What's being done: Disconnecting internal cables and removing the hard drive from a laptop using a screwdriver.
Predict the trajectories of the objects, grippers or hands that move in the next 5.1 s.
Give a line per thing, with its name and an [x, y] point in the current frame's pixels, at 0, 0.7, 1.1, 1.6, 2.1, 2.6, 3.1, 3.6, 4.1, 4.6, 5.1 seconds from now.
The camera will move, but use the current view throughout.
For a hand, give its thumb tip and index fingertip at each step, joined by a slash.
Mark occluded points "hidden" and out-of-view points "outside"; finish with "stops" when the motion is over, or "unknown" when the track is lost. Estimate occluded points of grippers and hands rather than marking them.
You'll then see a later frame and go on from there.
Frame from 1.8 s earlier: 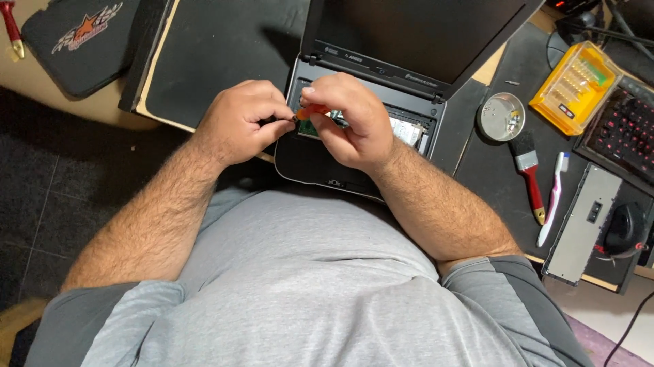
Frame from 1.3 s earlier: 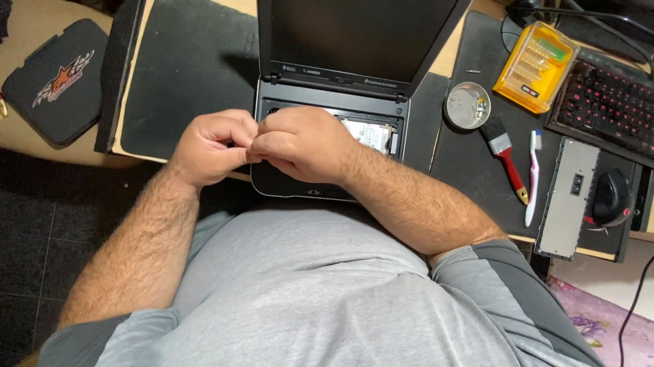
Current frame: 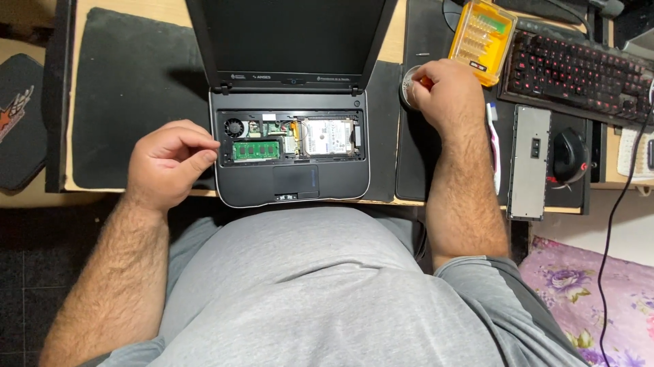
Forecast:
red and orange screwdriver: [426, 83] [412, 125] [316, 117] [312, 138] [315, 104] [284, 104] [272, 100] [273, 98] [274, 99] [274, 99] [280, 99]
left hand: [218, 151]/[215, 146] [226, 150]/[233, 146] [233, 161]/[230, 163] [237, 156]/[231, 162] [240, 155]/[237, 157] [244, 157]/[239, 158] stops
right hand: [413, 85]/[417, 84] [412, 127]/[412, 106] [320, 126]/[310, 107] [310, 151]/[306, 133] [322, 123]/[319, 103] [297, 115]/[291, 101] [284, 103]/[270, 92] [288, 96]/[274, 87] [298, 96]/[277, 94] [288, 109]/[275, 97] [300, 101]/[286, 94]

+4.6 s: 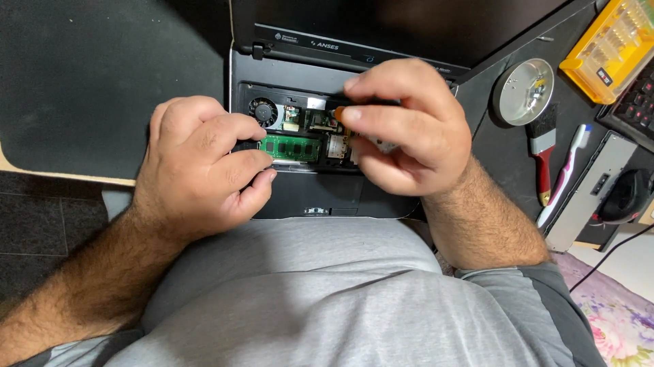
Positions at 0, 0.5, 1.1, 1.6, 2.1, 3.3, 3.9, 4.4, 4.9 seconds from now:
red and orange screwdriver: [343, 114] [353, 115] [436, 147] [496, 147] [483, 158] [387, 173] [386, 177] [380, 207] [382, 209]
left hand: [272, 163]/[262, 166] [272, 165]/[265, 165] [272, 162]/[263, 166] [275, 164]/[270, 160] [339, 170]/[345, 148] [334, 161]/[340, 152] [340, 160]/[351, 157] [359, 177]/[346, 163] [353, 166]/[345, 169]
right hand: [359, 130]/[349, 116] [381, 121]/[369, 118] [429, 151]/[456, 130] [513, 146]/[528, 126] [464, 161]/[472, 147] [371, 169]/[386, 170] [370, 172]/[382, 176] [373, 207]/[357, 192] [362, 209]/[352, 191]

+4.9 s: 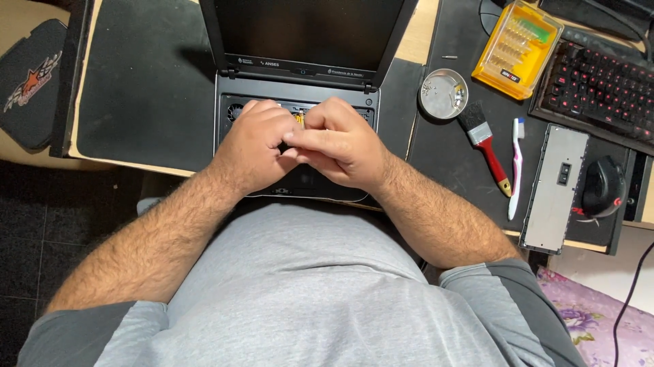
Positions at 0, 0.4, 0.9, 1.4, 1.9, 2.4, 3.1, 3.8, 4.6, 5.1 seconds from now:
left hand: [303, 145]/[296, 147] [304, 150]/[294, 146] [301, 139]/[305, 143] [307, 144]/[302, 137] [309, 143]/[298, 142] [307, 143]/[302, 138] stops
right hand: [296, 158]/[282, 138] [301, 150]/[280, 139] [307, 140]/[282, 134] [302, 146]/[291, 126] [300, 146]/[290, 127] [301, 146]/[290, 128] [302, 146]/[291, 129] [302, 146]/[292, 129] [303, 142]/[290, 129] [292, 149]/[289, 126]

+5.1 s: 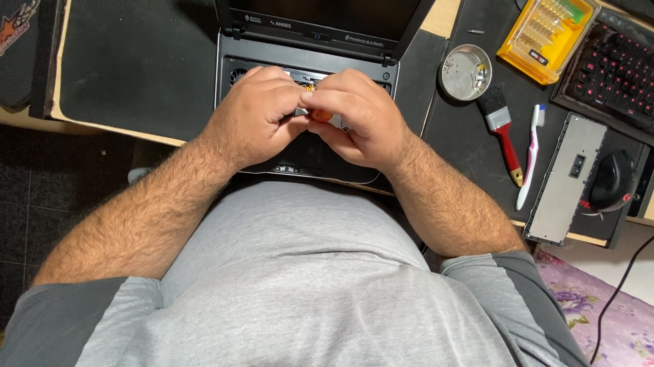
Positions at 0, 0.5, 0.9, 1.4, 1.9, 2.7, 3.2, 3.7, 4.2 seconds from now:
red and orange screwdriver: [320, 114] [330, 109] [329, 106] [327, 106] [323, 111] [313, 125] [321, 111] stops
left hand: [320, 122]/[317, 111] [291, 94]/[290, 92] [286, 109]/[297, 101] [289, 113]/[298, 109] [293, 120]/[298, 111] [311, 123]/[304, 122] [300, 109]/[306, 109] stops
right hand: [303, 124]/[303, 97] [318, 115]/[313, 91] [314, 113]/[311, 87] [314, 112]/[311, 89] [307, 117]/[305, 98] [303, 132]/[291, 112] [310, 117]/[309, 96] stops

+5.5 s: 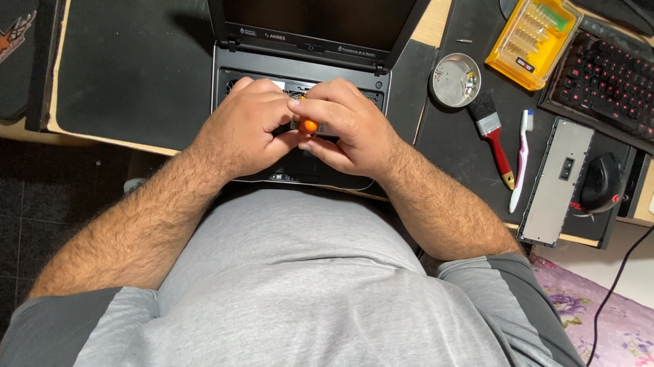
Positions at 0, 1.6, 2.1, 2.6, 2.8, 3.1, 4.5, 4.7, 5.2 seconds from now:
red and orange screwdriver: [308, 126] [352, 125] [334, 130] [334, 130] [329, 124] [318, 124] [300, 114] stops
left hand: [308, 134]/[298, 129] [239, 32]/[232, 41] [286, 112]/[273, 112] [289, 110]/[276, 111] [290, 111]/[276, 113] [300, 127]/[286, 122] [307, 125]/[292, 126] [305, 128]/[308, 124] [311, 131]/[295, 115]
right hand: [296, 142]/[286, 105] [334, 130]/[339, 121] [318, 133]/[322, 128] [317, 133]/[322, 129] [312, 130]/[316, 123] [300, 138]/[314, 119] [310, 109]/[306, 103] [317, 111]/[298, 113] [315, 114]/[292, 107]

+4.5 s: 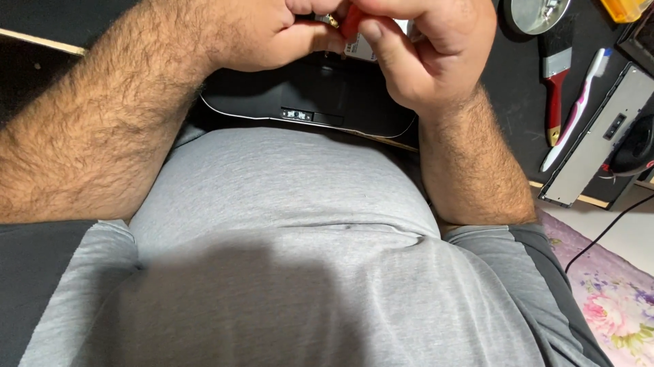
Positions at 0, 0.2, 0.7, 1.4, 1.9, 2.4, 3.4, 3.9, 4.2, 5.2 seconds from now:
red and orange screwdriver: [350, 22] [352, 34] [358, 29] [377, 50] hidden hidden [366, 44] [369, 35] [390, 26] hidden
left hand: [344, 41]/[321, 40] [342, 45]/[347, 39] [362, 53]/[335, 24] [356, 49]/[327, 41] [355, 53]/[325, 44] [358, 55]/[327, 47] [356, 59]/[340, 31] outside [323, 50]/[342, 31] [324, 41]/[324, 21]
right hand: [369, 16]/[362, 4] [379, 20]/[352, 21] [384, 26]/[352, 10] [365, 56]/[348, 32] [362, 55]/[338, 35] [376, 42]/[340, 32] [354, 57]/[342, 19] [373, 33]/[362, 8] [396, 25]/outside [354, 23]/[353, 20]

